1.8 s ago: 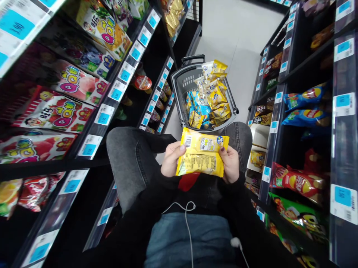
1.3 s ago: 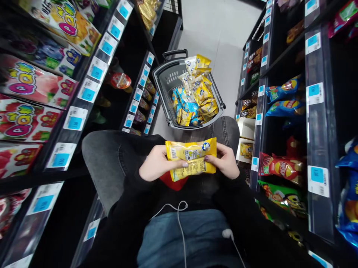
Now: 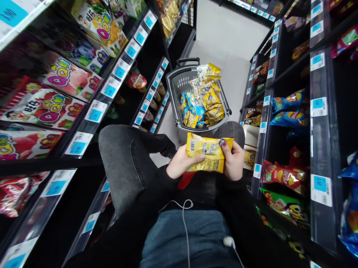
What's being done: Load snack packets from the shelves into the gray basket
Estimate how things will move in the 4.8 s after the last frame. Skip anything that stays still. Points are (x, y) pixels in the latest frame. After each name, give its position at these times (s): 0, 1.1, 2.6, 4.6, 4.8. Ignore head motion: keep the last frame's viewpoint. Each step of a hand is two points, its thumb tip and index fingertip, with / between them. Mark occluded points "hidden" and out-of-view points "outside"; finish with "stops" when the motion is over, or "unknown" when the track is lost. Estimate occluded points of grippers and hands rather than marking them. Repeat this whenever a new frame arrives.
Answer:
yellow snack packet: (208, 153) (205, 127) hidden hidden hidden
left hand: (207, 158)/(206, 146) (168, 143)/(177, 142) (169, 156)/(167, 155) (176, 160)/(171, 161) unknown
right hand: (222, 143)/(218, 144) (212, 129)/(211, 127) (233, 151)/(236, 155) unknown

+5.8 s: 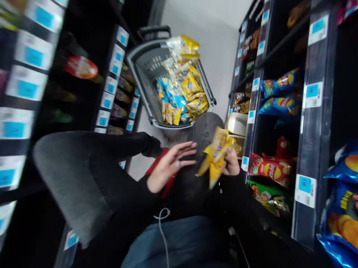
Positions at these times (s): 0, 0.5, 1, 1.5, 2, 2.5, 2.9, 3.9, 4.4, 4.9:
yellow snack packet: hidden (113, 166) (93, 178) (105, 164) (129, 163) (135, 155) (134, 158) (128, 135) (128, 135) hidden
yellow snack packet: hidden (130, 145) (122, 153) (166, 155) (172, 169) (167, 162) (169, 163) (176, 142) (164, 139) (151, 135)
left hand: (180, 160)/(188, 145) (109, 170)/(119, 151) (75, 161)/(103, 140) (99, 164)/(99, 131) (133, 163)/(136, 152) (139, 150)/(139, 148) (134, 156)/(126, 134) (101, 137)/(118, 135) (126, 138)/(137, 139) (156, 150)/(155, 141)

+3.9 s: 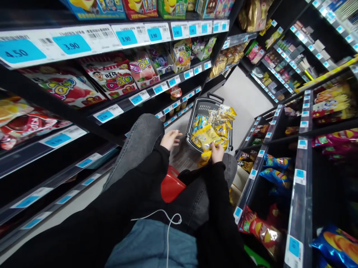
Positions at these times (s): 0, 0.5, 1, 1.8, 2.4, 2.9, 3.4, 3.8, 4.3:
yellow snack packet: (205, 157) (201, 151) (197, 145) (197, 142) (194, 140) (196, 146) (199, 144) (201, 144) (195, 145)
left hand: (181, 129)/(181, 133) (188, 137)/(187, 142) (195, 154)/(192, 149) (193, 143)/(193, 135) (190, 142)/(187, 140) (190, 147)/(190, 144) (186, 144)/(185, 142) (188, 142)/(186, 141) (191, 149)/(192, 142)

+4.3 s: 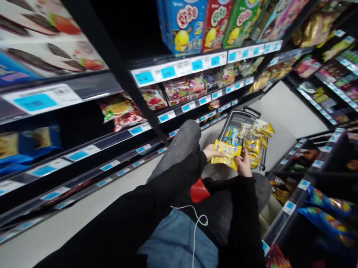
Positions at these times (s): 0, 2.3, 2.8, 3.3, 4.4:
yellow snack packet: hidden (275, 207) hidden hidden (238, 166)
left hand: (227, 157)/(228, 151) (221, 162)/(219, 161) (215, 164)/(212, 163) (213, 164)/(210, 164) (235, 167)/(232, 146)

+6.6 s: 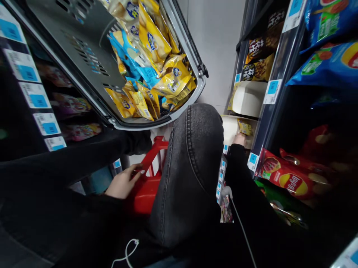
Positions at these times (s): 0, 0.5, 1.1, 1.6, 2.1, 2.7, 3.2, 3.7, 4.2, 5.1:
yellow snack packet: (245, 128) (251, 139) (144, 179) (140, 189) (151, 186) (149, 172) (151, 173) (146, 189) (139, 173) (138, 102)
left hand: (144, 171)/(145, 167) (137, 168)/(138, 158) unknown
right hand: (238, 134)/(236, 134) (266, 159)/(271, 160) outside outside outside outside outside outside outside/(116, 250) (105, 117)/(117, 113)

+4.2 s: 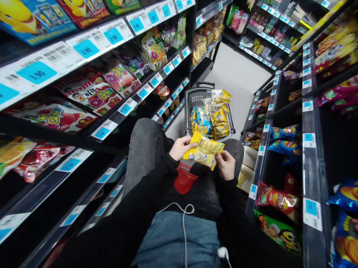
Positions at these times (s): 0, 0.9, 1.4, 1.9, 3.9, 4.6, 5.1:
yellow snack packet: (204, 150) (200, 130) (200, 131) (200, 131) hidden hidden hidden
left hand: (199, 146)/(196, 146) (190, 141)/(190, 145) (187, 155)/(185, 153) (182, 159)/(180, 158) unknown
right hand: (216, 153)/(217, 151) (203, 126)/(204, 127) (243, 143)/(238, 144) (230, 172)/(231, 171) (209, 169)/(192, 155) (193, 141)/(196, 133) (190, 142)/(197, 138)

